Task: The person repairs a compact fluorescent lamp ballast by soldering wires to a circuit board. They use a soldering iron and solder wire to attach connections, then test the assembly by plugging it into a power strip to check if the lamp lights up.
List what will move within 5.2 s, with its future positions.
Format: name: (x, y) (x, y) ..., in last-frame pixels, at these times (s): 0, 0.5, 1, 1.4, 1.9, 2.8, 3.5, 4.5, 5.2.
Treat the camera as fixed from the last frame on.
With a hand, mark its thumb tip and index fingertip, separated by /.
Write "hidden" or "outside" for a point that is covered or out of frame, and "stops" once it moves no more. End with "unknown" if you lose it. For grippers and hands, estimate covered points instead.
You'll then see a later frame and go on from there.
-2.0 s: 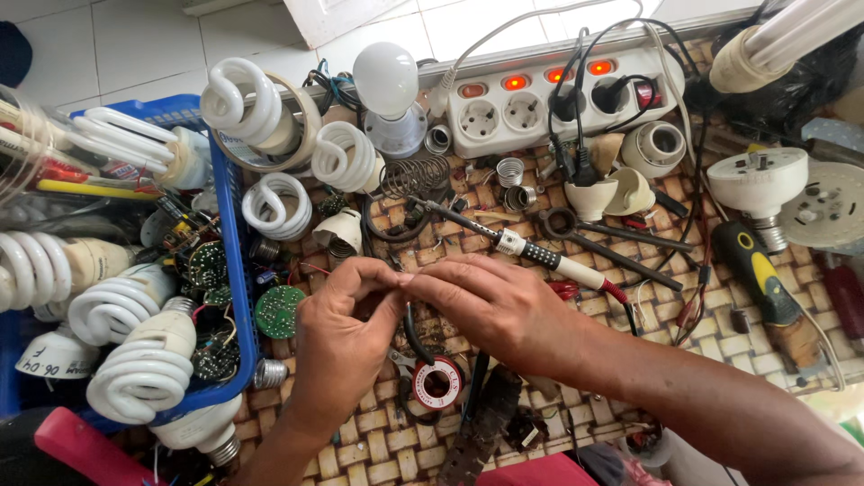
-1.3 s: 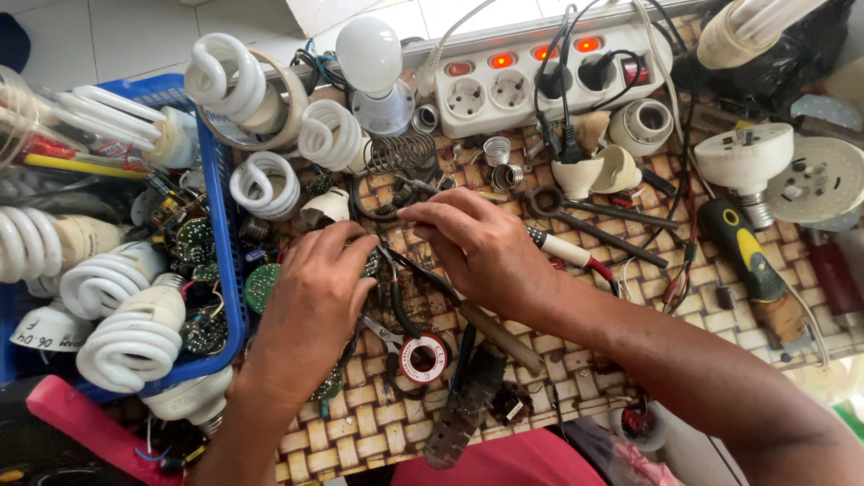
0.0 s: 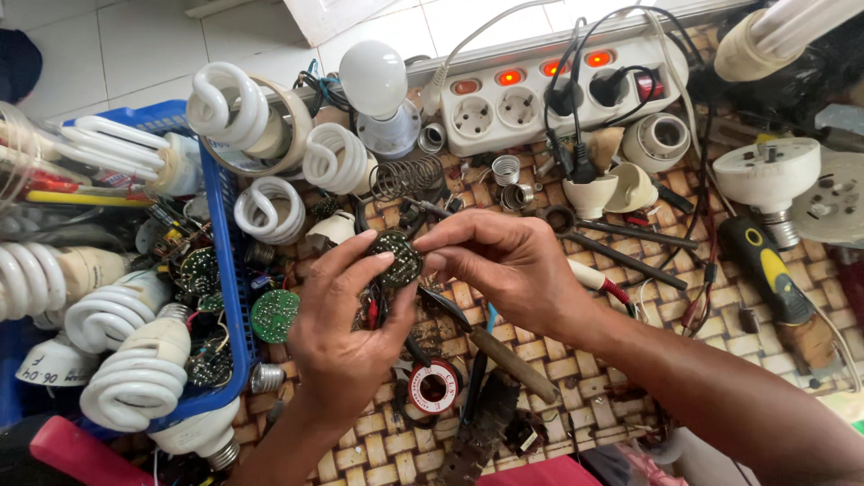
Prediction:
round ballast circuit board with wires: (394, 259) (404, 262) (393, 268) (396, 265) (401, 265) (400, 265) (405, 265) (413, 277) (421, 282)
left hand: (407, 279)/(386, 259) (378, 277)/(390, 253) (360, 271)/(378, 251) (366, 275)/(383, 252) (372, 276)/(387, 258) (373, 275)/(390, 255) (376, 278)/(390, 255) (387, 284)/(394, 262) (401, 296)/(406, 266)
right hand: (432, 260)/(419, 245) (442, 241)/(440, 232) (441, 244)/(436, 232) (428, 251)/(424, 242) (430, 251)/(428, 242) (432, 251)/(424, 249) (428, 258)/(432, 250) (432, 264)/(426, 251) (437, 266)/(429, 253)

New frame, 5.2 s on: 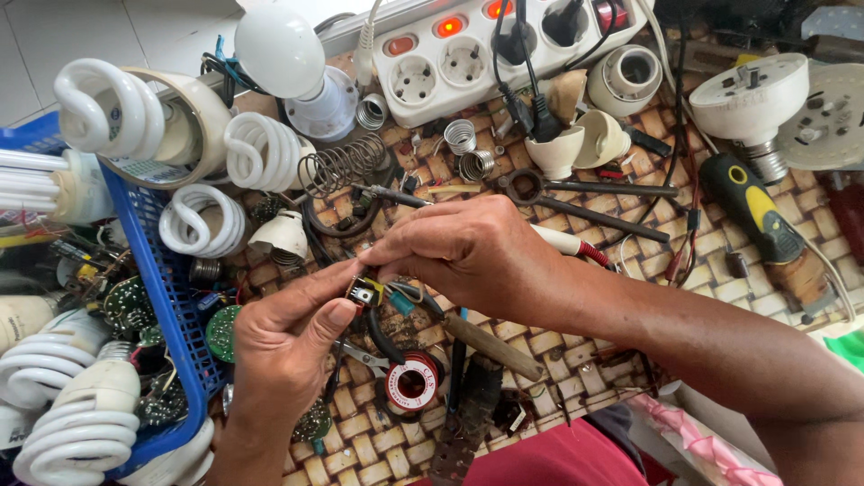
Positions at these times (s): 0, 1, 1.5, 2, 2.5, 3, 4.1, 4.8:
round ballast circuit board with wires: (367, 289) (379, 301) (384, 297) (349, 278) (346, 276) (351, 272) (356, 270) (301, 253)
left hand: (350, 305)/(352, 269) (364, 334)/(371, 255) (380, 337)/(367, 265) (365, 330)/(327, 267) (371, 325)/(308, 278) (348, 308)/(305, 269) (366, 290)/(347, 263) (307, 262)/(285, 235)
right hand: (378, 272)/(367, 259) (383, 281)/(374, 270) (384, 284)/(374, 267) (397, 207)/(393, 182) (374, 311)/(375, 285) (384, 286)/(392, 274) (378, 278)/(389, 266) (459, 246)/(494, 215)

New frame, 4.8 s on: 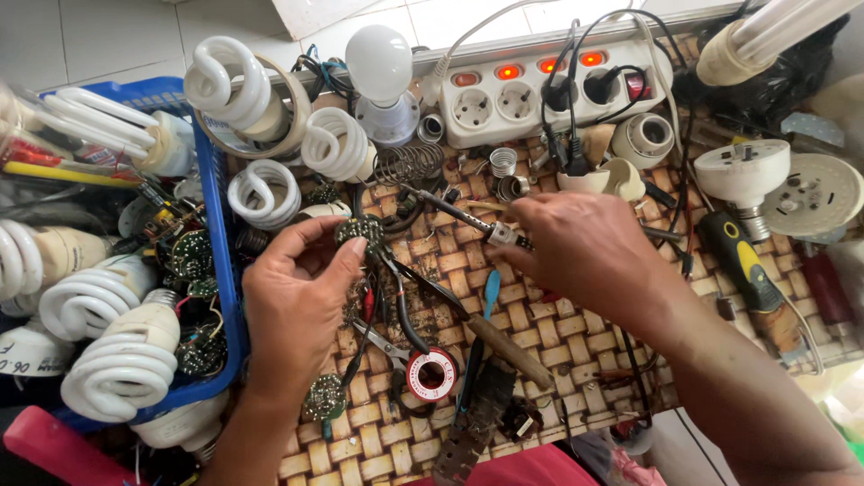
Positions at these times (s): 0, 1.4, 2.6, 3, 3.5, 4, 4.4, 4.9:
round ballast circuit board with wires: (359, 235) (352, 250) (359, 257) (363, 259) (360, 262) (360, 264) (363, 259) (365, 255)
left hand: (364, 243)/(348, 217) (350, 255)/(352, 235) (370, 265)/(362, 238) (374, 268)/(366, 242) (372, 272)/(365, 248) (371, 272)/(364, 247) (375, 267)/(367, 243) (377, 264)/(365, 239)
right hand: (491, 256)/(525, 233) (475, 267)/(494, 232) (480, 273)/(495, 235) (481, 273)/(495, 238) (481, 274)/(494, 239) (482, 275)/(495, 241) (482, 278)/(504, 240) (478, 278)/(492, 243)

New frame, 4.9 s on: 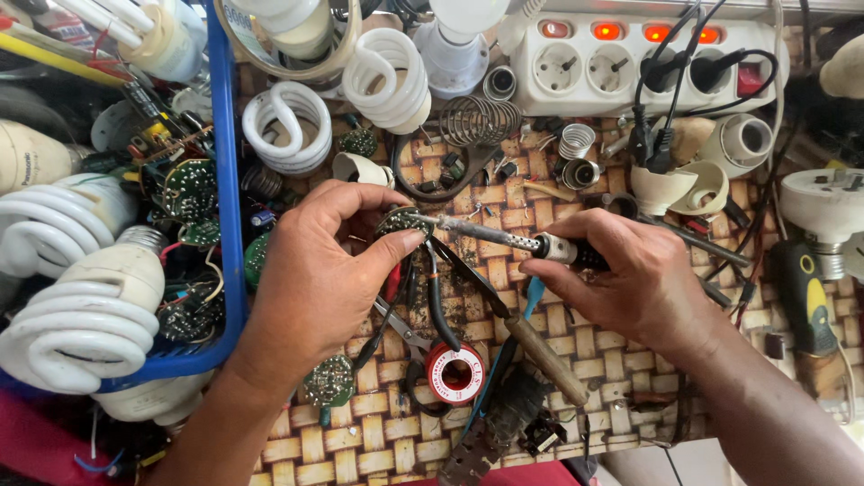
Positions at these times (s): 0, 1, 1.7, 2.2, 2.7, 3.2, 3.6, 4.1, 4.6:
round ballast circuit board with wires: (404, 224) (413, 219) (415, 223) (416, 227) (413, 211) (421, 202) (435, 218) (435, 224) (426, 230)
soldering iron: (570, 251) (570, 248) (571, 247) (577, 242) (588, 236) (591, 233) (590, 234) (587, 238) (583, 238)
left hand: (416, 237)/(408, 204) (418, 231)/(412, 200) (414, 237)/(412, 206) (417, 240)/(417, 211) (423, 232)/(427, 202) (419, 230)/(428, 198) (435, 241)/(434, 206) (434, 243)/(422, 208) (425, 244)/(417, 210)
right hand: (527, 272)/(554, 235) (528, 268)/(556, 232) (529, 268)/(557, 230) (536, 264)/(561, 227) (538, 260)/(576, 217) (543, 262)/(581, 215) (542, 262)/(579, 217) (537, 263)/(573, 218) (535, 255)/(569, 220)

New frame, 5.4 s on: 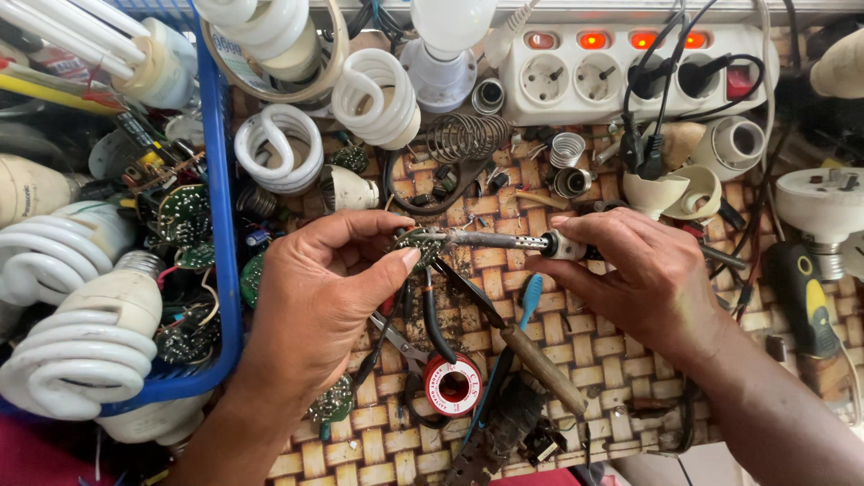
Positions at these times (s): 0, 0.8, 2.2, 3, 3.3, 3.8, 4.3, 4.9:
left hand: (418, 258)/(410, 224) (417, 254)/(409, 222) (414, 249)/(405, 214) (410, 241)/(407, 210) (410, 244)/(409, 215) (416, 247)/(411, 214) stops

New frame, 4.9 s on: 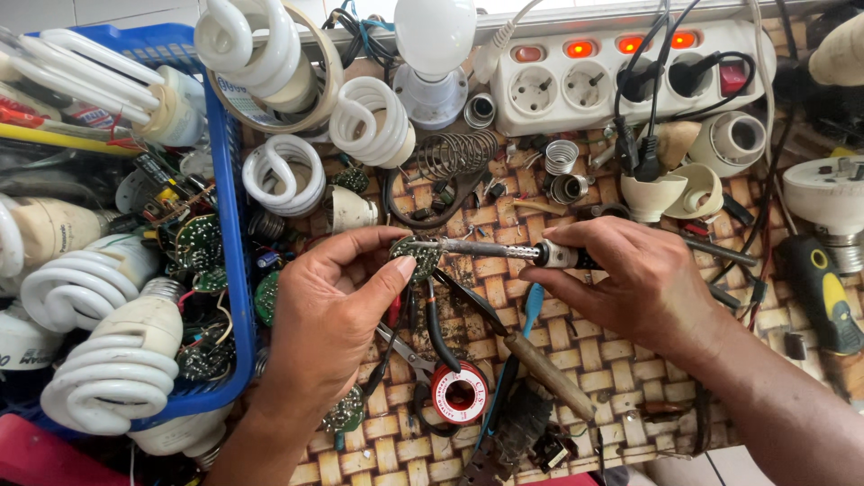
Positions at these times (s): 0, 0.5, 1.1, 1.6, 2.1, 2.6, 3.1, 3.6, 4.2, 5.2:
round ballast circuit board with wires: (416, 257) (418, 259) (389, 244) (401, 251) (413, 262) (410, 253) (415, 253) (427, 266) (456, 293) (440, 280)
red solder wire spool: (459, 394) (459, 394) (459, 394) (459, 394) (460, 394) (474, 326) (473, 311) (452, 356) hidden (491, 372)
left hand: (413, 265)/(407, 236) (415, 269)/(411, 242) (389, 250)/(379, 223) (395, 258)/(392, 236) (409, 270)/(413, 248) (409, 257)/(405, 235) (408, 262)/(404, 235) (413, 275)/(412, 245) (439, 297)/(437, 266) (435, 287)/(427, 257)
right hand: (528, 279)/(555, 241) (530, 279)/(555, 245) (536, 271)/(565, 232) (517, 262)/(530, 237) (453, 388)/(453, 357) (491, 323)/(483, 320) (487, 313)/(459, 281) (476, 344)/(440, 318) (442, 393)/(410, 392) (469, 353)/(464, 321)

